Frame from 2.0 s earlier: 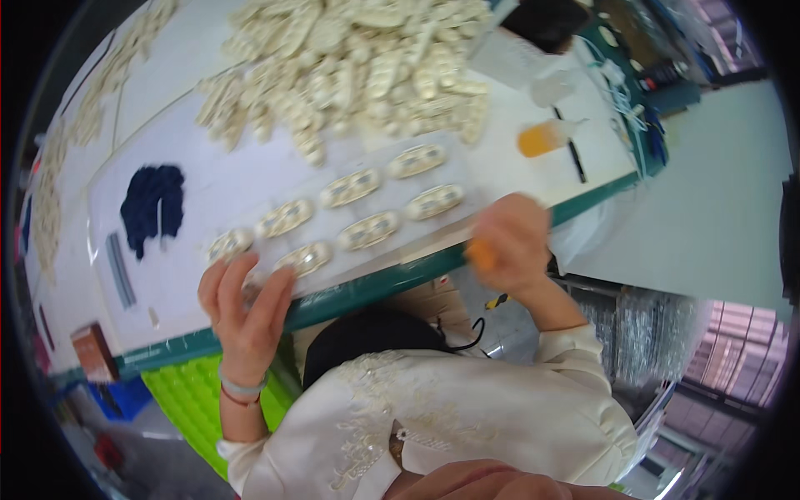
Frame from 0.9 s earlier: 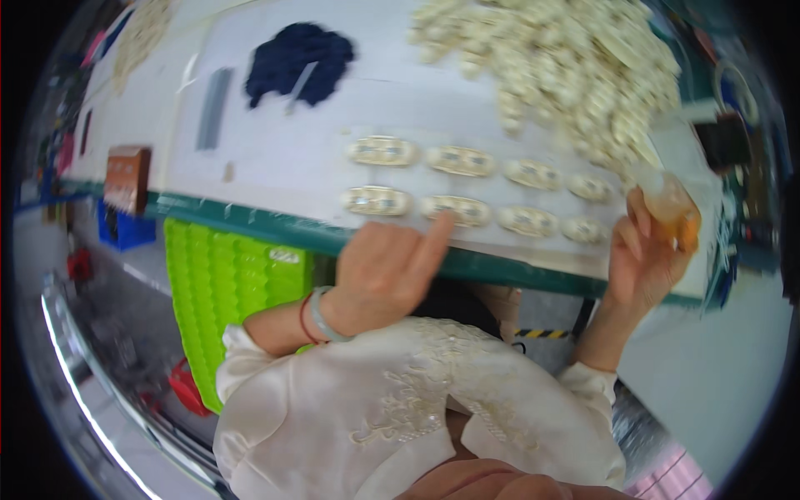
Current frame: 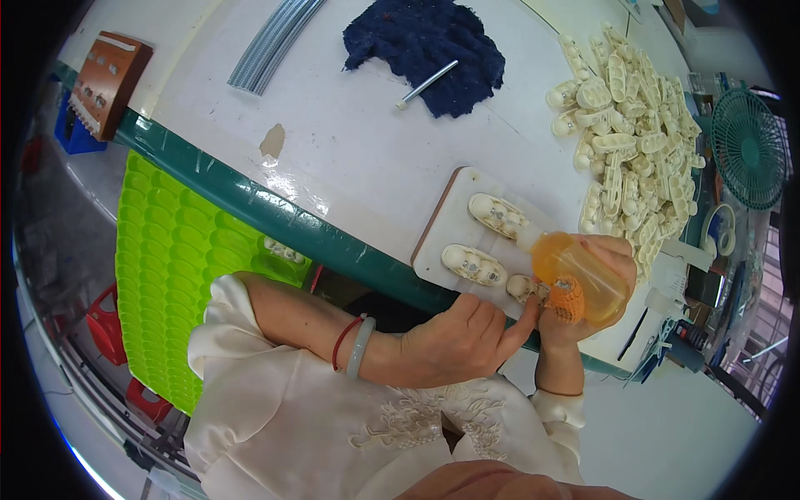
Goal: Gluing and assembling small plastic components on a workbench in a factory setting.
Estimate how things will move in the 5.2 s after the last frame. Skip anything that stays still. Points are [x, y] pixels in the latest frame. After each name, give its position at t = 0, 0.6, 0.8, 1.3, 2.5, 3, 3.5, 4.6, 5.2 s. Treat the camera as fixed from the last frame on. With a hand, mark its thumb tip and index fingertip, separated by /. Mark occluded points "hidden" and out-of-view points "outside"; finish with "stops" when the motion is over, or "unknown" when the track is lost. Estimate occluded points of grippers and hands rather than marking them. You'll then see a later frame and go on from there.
amber glue squeeze bottle: [578, 274] [572, 274] [578, 281] [560, 301] [560, 318] [583, 336] [574, 327] [582, 332] [585, 332]
left hand: [492, 331]/[523, 301] [494, 334]/[525, 302] [492, 334]/[524, 302] [490, 334]/[492, 323] [478, 329]/[474, 337] [484, 318]/[518, 298] [477, 315]/[515, 294] [479, 310]/[507, 295] [462, 309]/[504, 292]
right hand: [562, 268]/[587, 244] [554, 278]/[579, 241] [544, 285]/[584, 247] [517, 306]/[572, 273] [516, 316]/[573, 301] [540, 334]/[592, 319] [534, 323]/[582, 313] [531, 330]/[583, 318] [537, 323]/[586, 318]

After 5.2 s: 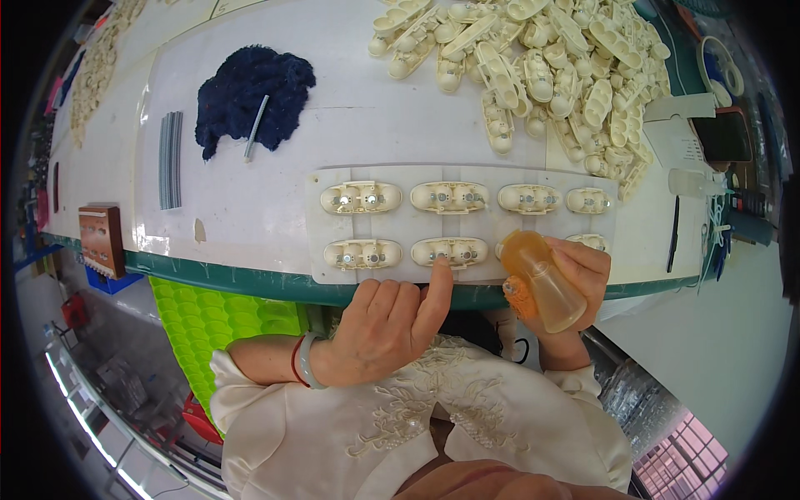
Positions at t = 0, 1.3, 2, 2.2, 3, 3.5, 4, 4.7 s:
amber glue squeeze bottle: [540, 278] [581, 281] [586, 278] [596, 279] [617, 278] [629, 274] stops
left hand: [411, 294]/[437, 262] [423, 289]/[430, 259] [415, 287]/[425, 259] stops
right hand: [500, 281]/[555, 253] [549, 279]/[593, 257] [559, 272]/[600, 255] [566, 272]/[605, 258] [597, 265]/[628, 257] [621, 260]/[634, 253] [626, 261]/[641, 257] [624, 261]/[640, 252]

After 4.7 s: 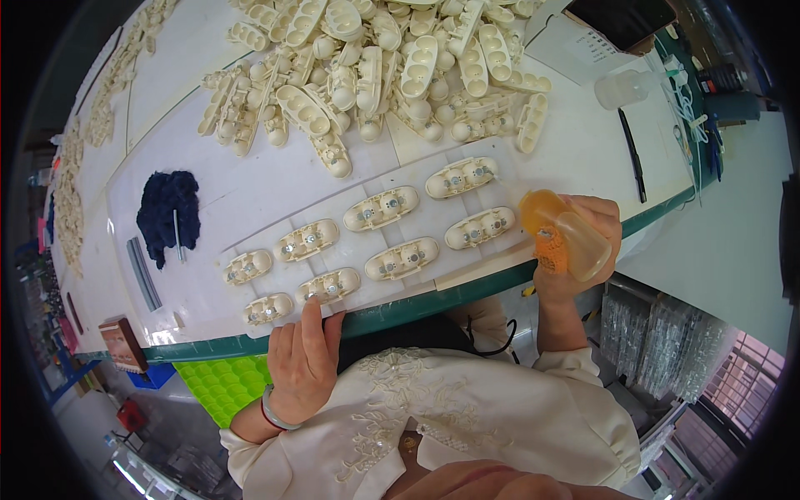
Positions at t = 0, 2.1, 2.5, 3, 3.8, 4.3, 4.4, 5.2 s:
amber glue squeeze bottle: [562, 231] [349, 341] [381, 343] [377, 343] [418, 333] [427, 332] [422, 334] [455, 326]
right hand: [546, 223]/[569, 201] [344, 351]/[337, 322] [377, 343]/[372, 328] [373, 337]/[366, 331] [407, 343]/[415, 315] [419, 337]/[423, 318] [415, 336]/[418, 318] [436, 325]/[447, 310]

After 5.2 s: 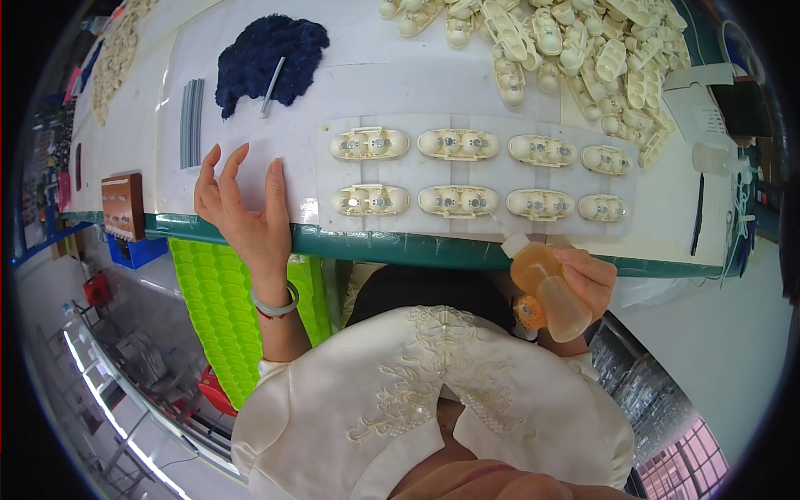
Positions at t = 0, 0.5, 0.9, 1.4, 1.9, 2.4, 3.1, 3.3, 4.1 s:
amber glue squeeze bottle: [549, 289] [546, 285] [580, 288] [589, 292] [596, 292] [599, 288] [630, 294] [629, 290] [636, 284]
right hand: [524, 284]/[554, 270] [525, 282]/[556, 267] [558, 285]/[592, 270] [561, 286]/[596, 275] [568, 285]/[600, 272] [567, 282]/[601, 270] [598, 291]/[626, 276] [606, 283]/[627, 272] [620, 263]/[633, 266]

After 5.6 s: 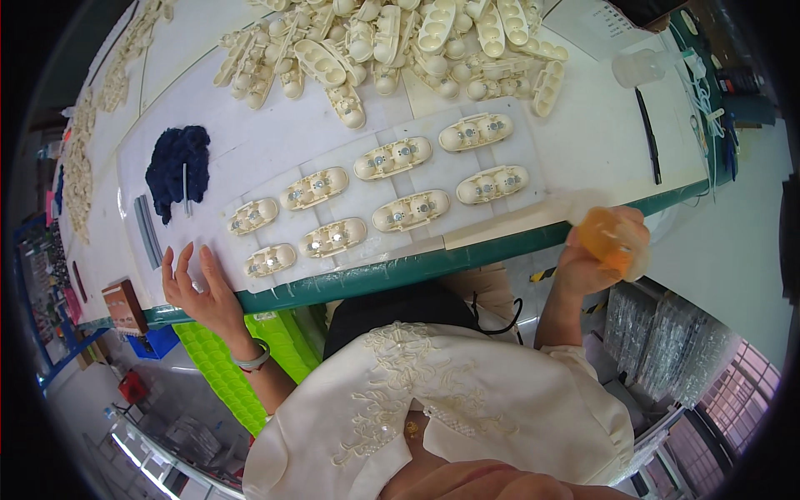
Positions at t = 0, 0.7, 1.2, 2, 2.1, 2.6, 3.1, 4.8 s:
amber glue squeeze bottle: [610, 237] [667, 89] stops
cream plastic pea-pod shell: [252, 216] [252, 216] [250, 214] [204, 424] [242, 445] [352, 456] [355, 444] hidden
cream plastic pea-pod shell: [491, 184] [491, 184] [491, 184] [353, 293] [279, 343] [269, 321] [267, 337] [267, 337]
cream plastic pea-pod shell: [270, 260] [270, 260] [270, 260] [270, 260] [270, 260] hidden hidden [217, 406]
cream plastic pea-pod shell: [475, 131] [475, 131] [475, 131] [475, 131] [475, 131] hidden hidden [286, 313]
left hand: [202, 253]/[187, 245] [212, 257]/[191, 246] [253, 229]/[241, 201] [210, 421]/[204, 408] [247, 447]/[242, 435] [357, 460]/[360, 460] [362, 442]/[364, 447] [240, 407]/[225, 394]
right hand: [614, 253]/[615, 217] [666, 95]/[685, 86] [660, 141]/[685, 116] [385, 283]/[359, 265] [304, 322]/[283, 310] [282, 296]/[275, 278] [304, 293]/[298, 288] [311, 322]/[289, 302]

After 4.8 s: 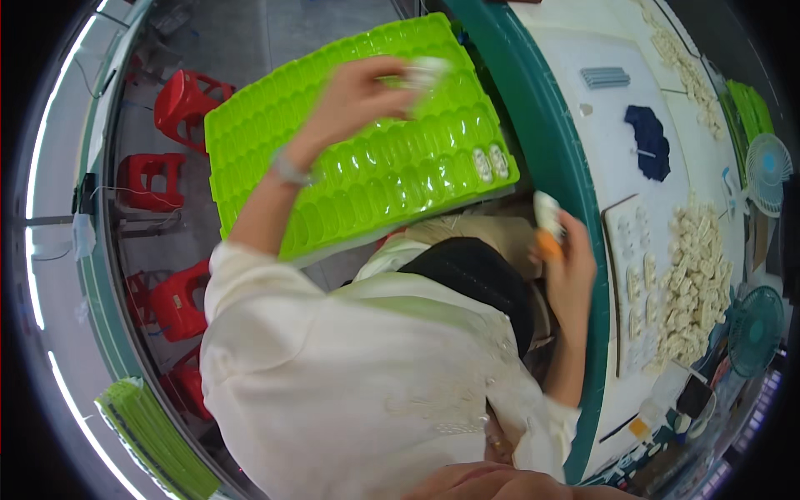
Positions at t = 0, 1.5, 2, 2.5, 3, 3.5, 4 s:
cream plastic pea-pod shell: [425, 75] hidden hidden hidden hidden [262, 237] hidden
cream plastic pea-pod shell: [548, 215] hidden hidden hidden [461, 166] stops
cream plastic pea-pod shell: [632, 284] [632, 284] [563, 240] [459, 187] [354, 143] [278, 238] hidden
cream plastic pea-pod shell: [651, 309] [651, 309] [664, 341] [676, 381] [470, 178] [442, 176] [448, 167]
left hand: [435, 117]/[440, 95] [610, 274]/[631, 266] [611, 279]/[621, 271] [633, 292]/[645, 284] [350, 169]/[347, 150] [283, 250]/[269, 250] [284, 213]/[269, 203]
right hand: [549, 243]/[558, 221] [634, 360]/[655, 349] [662, 349]/[677, 337] [655, 390]/[669, 378] [467, 198]/[480, 188] [473, 200]/[482, 185] [549, 282]/[559, 265]

